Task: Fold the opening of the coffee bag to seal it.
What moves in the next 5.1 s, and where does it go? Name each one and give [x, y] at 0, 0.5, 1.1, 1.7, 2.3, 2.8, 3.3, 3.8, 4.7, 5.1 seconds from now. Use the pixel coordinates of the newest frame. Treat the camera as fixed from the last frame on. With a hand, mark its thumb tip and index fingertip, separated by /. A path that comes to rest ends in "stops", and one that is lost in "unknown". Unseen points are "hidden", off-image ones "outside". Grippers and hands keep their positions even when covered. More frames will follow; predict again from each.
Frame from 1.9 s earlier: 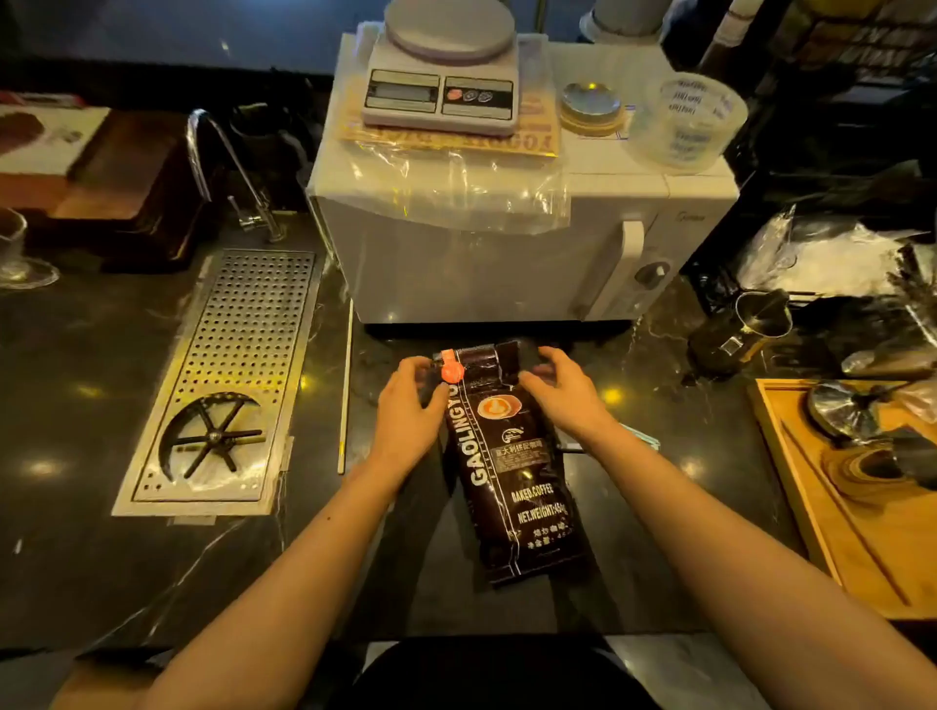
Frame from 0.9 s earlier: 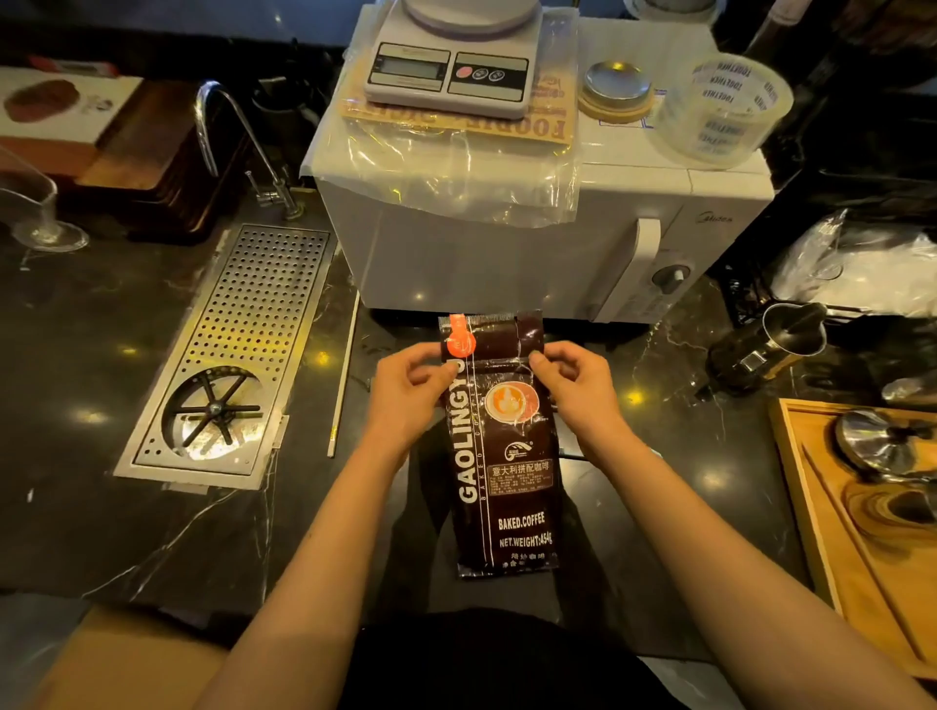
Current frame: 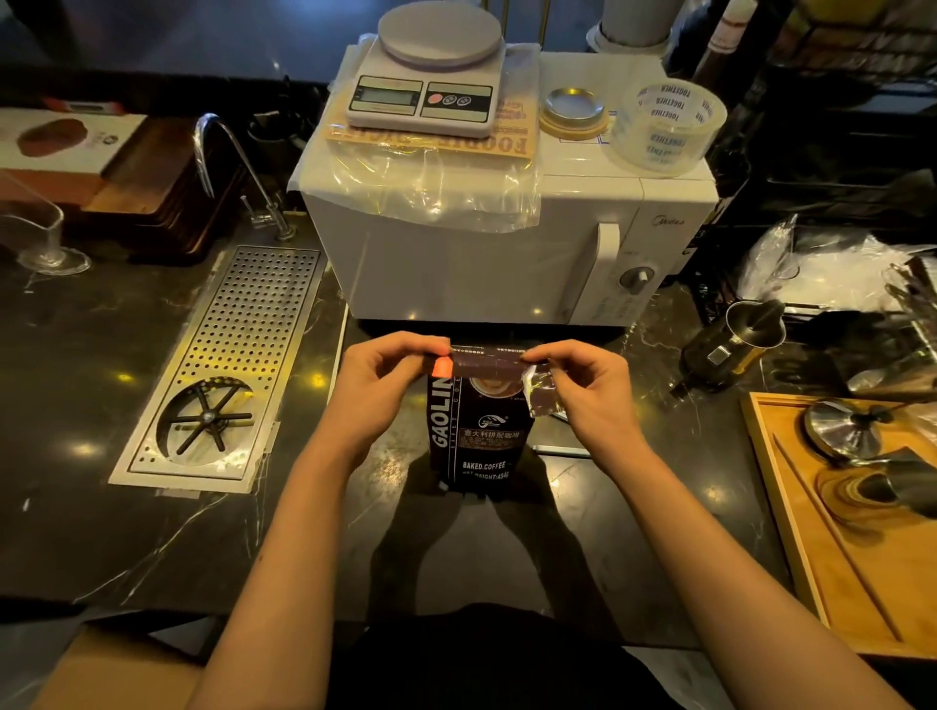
left hand: [421, 355]/[449, 350] [460, 375]/[457, 337] [461, 381]/[464, 355] [475, 360]/[474, 356] [474, 362]/[472, 353] [467, 356]/[475, 359] [468, 356]/[473, 353] [449, 363]/[455, 356] [442, 361]/[452, 350] [452, 363]/[458, 365]
right hand: [550, 366]/[525, 354] [541, 379]/[514, 367] [510, 366]/[508, 352] [504, 362]/[506, 364] [496, 349]/[491, 355] [498, 354]/[494, 354] [489, 355]/[485, 347] [488, 352]/[485, 357] [485, 349]/[482, 352] [504, 349]/[501, 343]

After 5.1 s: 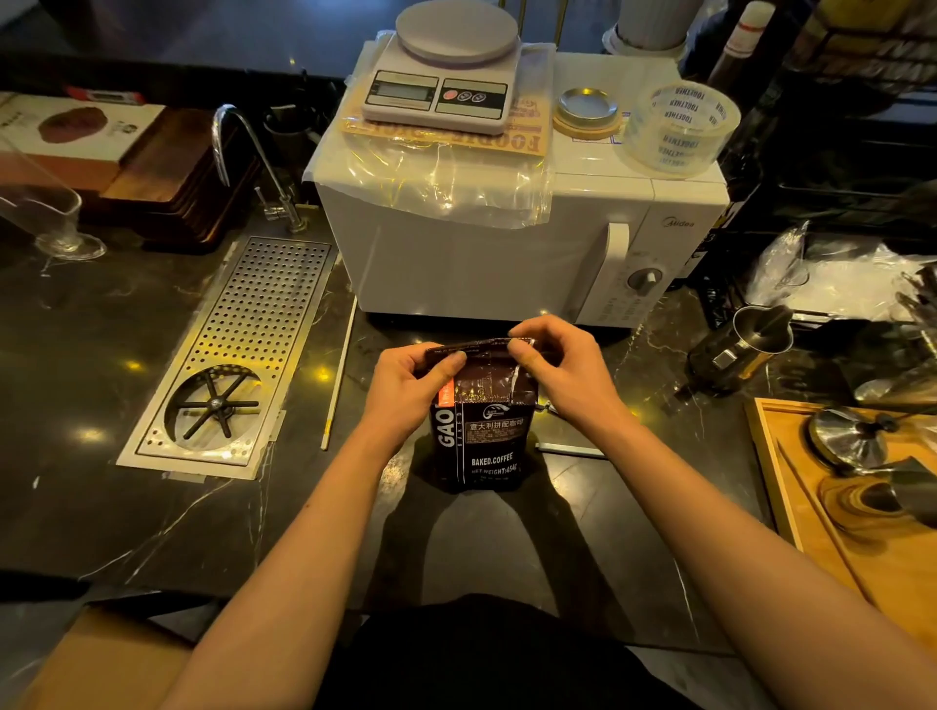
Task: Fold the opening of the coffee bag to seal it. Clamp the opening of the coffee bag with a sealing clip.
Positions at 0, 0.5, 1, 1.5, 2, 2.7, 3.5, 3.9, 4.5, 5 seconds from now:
light blue sealing clip: [574, 447] [574, 447] [574, 447] [593, 440] [588, 448] [597, 379] [552, 343] [530, 342] [495, 346] [470, 351]
right hand: [511, 344]/[508, 339] [517, 343]/[515, 343] [573, 383]/[569, 364] [587, 455]/[591, 441] [588, 463]/[591, 458] [586, 395]/[589, 388] [553, 366]/[554, 359] [537, 364]/[548, 332] [510, 364]/[522, 324] [491, 369]/[501, 321]

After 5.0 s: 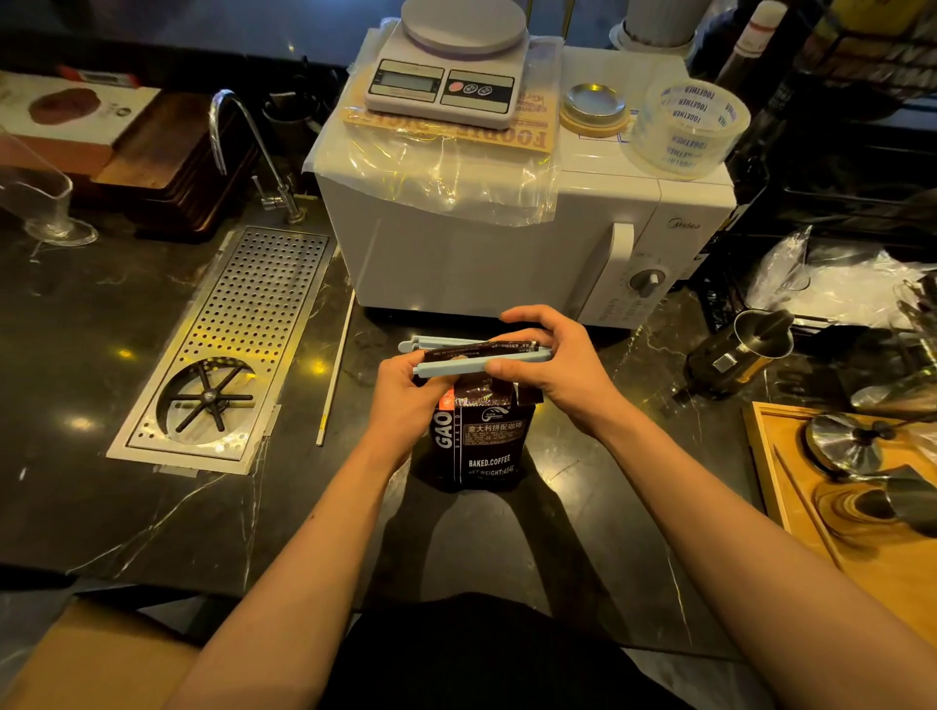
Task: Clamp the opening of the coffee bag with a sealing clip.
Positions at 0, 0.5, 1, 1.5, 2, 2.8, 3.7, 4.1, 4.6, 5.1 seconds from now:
left hand: [462, 367]/[465, 349] [471, 376]/[466, 354] [444, 384]/[445, 360] [453, 384]/[455, 363] [453, 383]/[452, 362] [432, 376]/[426, 347] [428, 375]/[426, 355] [428, 369]/[426, 352] [462, 367]/[465, 350] [466, 362]/[465, 352]
right hand: [491, 368]/[502, 320] [488, 369]/[496, 323] [486, 370]/[495, 329] [480, 370]/[490, 336] [474, 368]/[501, 319] [477, 367]/[504, 331] [481, 372]/[502, 342] [490, 365]/[497, 344] [496, 366]/[494, 347] [471, 364]/[465, 348]

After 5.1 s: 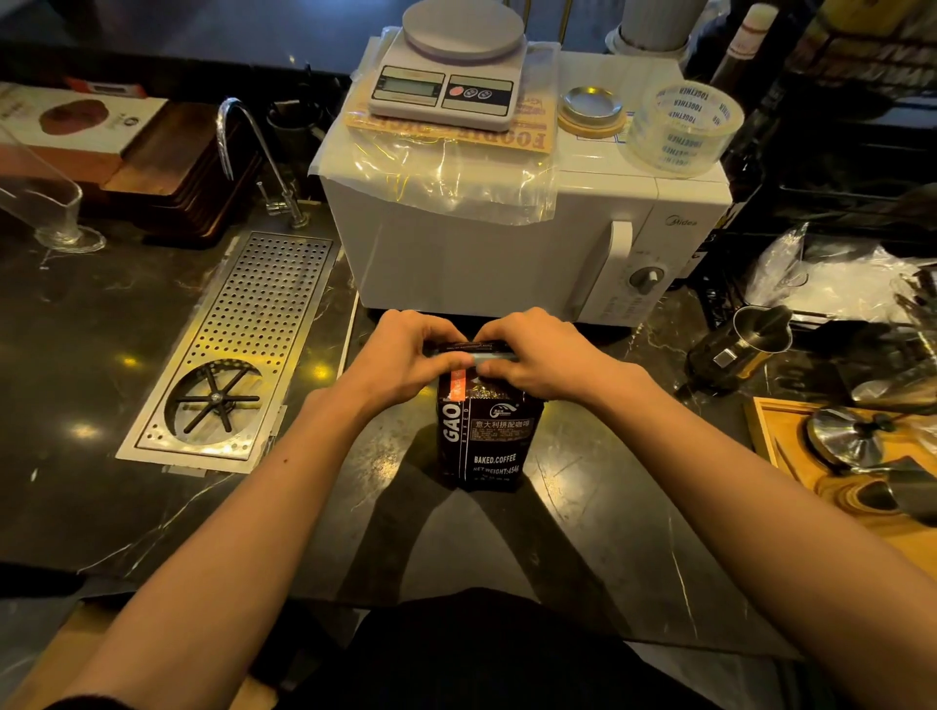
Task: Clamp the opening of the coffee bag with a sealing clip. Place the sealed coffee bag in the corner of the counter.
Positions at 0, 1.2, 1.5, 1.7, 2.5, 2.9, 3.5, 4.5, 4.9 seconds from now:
dark brown coffee bag: [489, 420] [491, 418] [491, 418] [489, 417] [489, 414] [490, 404] [495, 380] [646, 238] outside
light blue sealing clip: [483, 357] [489, 351] [483, 353] [480, 351] [479, 347] [477, 333] [482, 301] [688, 111] outside
left hand: [469, 358]/[469, 349] [468, 355]/[469, 342] [450, 360]/[452, 350] [448, 361]/[445, 345] [458, 365]/[461, 348] [491, 421]/[465, 377] [477, 392]/[459, 357] [605, 244]/[616, 194] outside
right hand: [475, 361]/[468, 346] [524, 355]/[515, 340] [529, 352]/[520, 337] [534, 359]/[526, 340] [525, 368]/[521, 350] [506, 421]/[520, 369] [519, 392]/[542, 351] [670, 270]/[750, 214] outside

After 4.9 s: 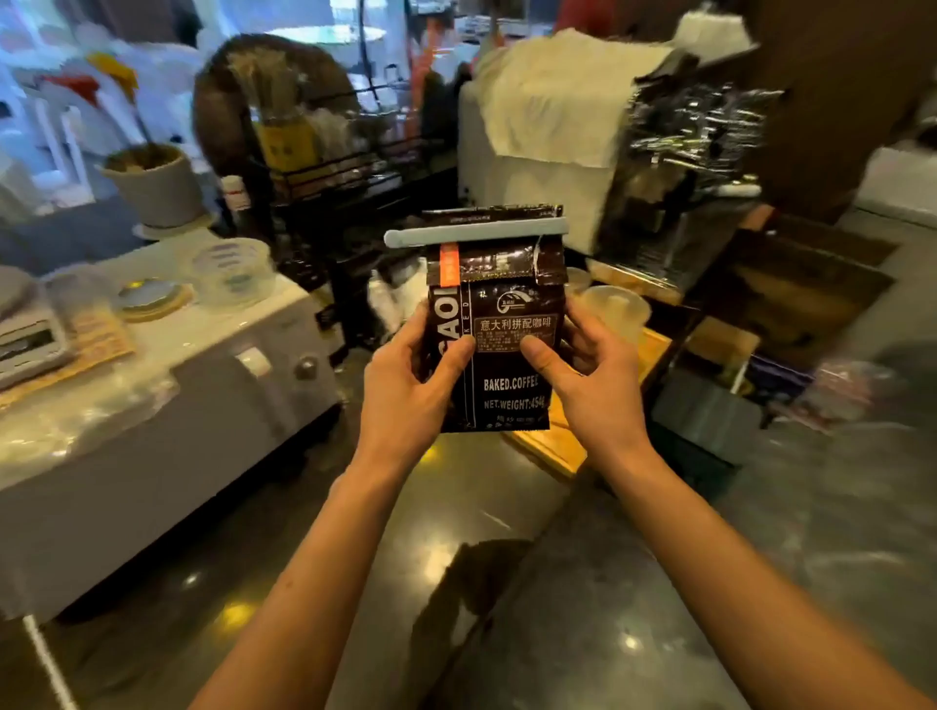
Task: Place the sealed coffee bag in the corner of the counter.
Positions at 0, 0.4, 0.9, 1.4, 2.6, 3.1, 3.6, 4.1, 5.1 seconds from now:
dark brown coffee bag: [495, 322] [922, 375] outside outside outside outside outside outside outside
light blue sealing clip: [477, 231] outside outside outside outside outside outside outside outside
left hand: [469, 339]/[457, 296] [896, 384]/[871, 332] outside outside outside outside outside outside outside
right hand: [524, 338]/[544, 288] outside outside outside outside outside outside outside outside

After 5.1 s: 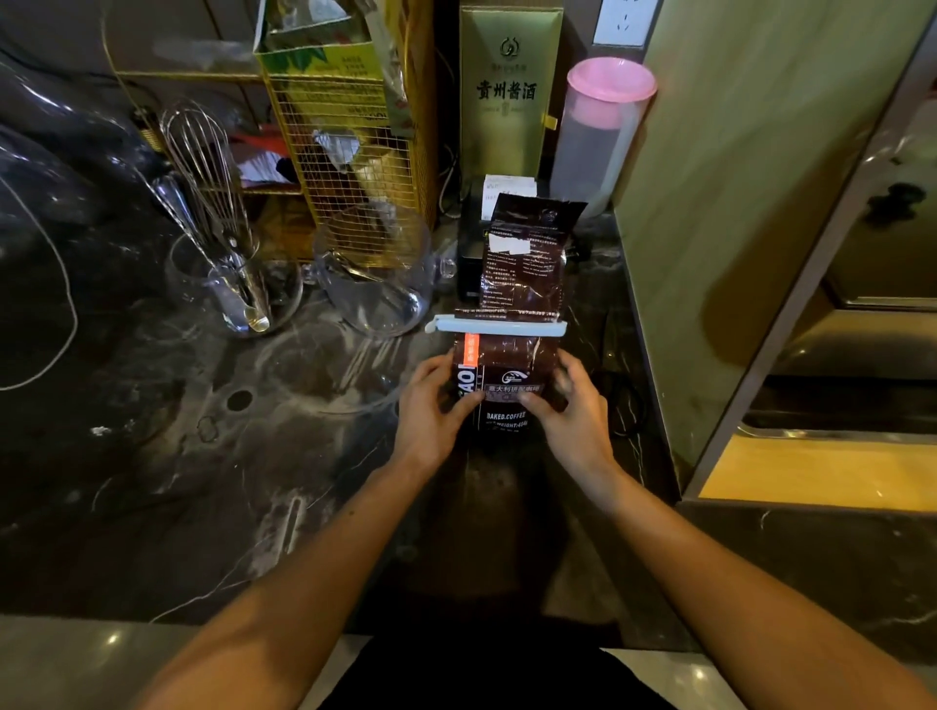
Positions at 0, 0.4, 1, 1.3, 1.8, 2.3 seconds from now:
dark brown coffee bag: [505, 375] [522, 364] [524, 352] [522, 346] stops
light blue sealing clip: [498, 326] [517, 311] [518, 293] [515, 284] stops
left hand: [486, 391]/[469, 360] [499, 381]/[484, 343] [500, 383]/[479, 337] [498, 377]/[478, 334] [510, 371]/[475, 331] [502, 371]/[469, 334]
right hand: [521, 393]/[549, 348] [538, 380]/[563, 337] [541, 373]/[566, 329] [539, 373]/[561, 330] [538, 371]/[560, 332] [542, 372]/[570, 332]

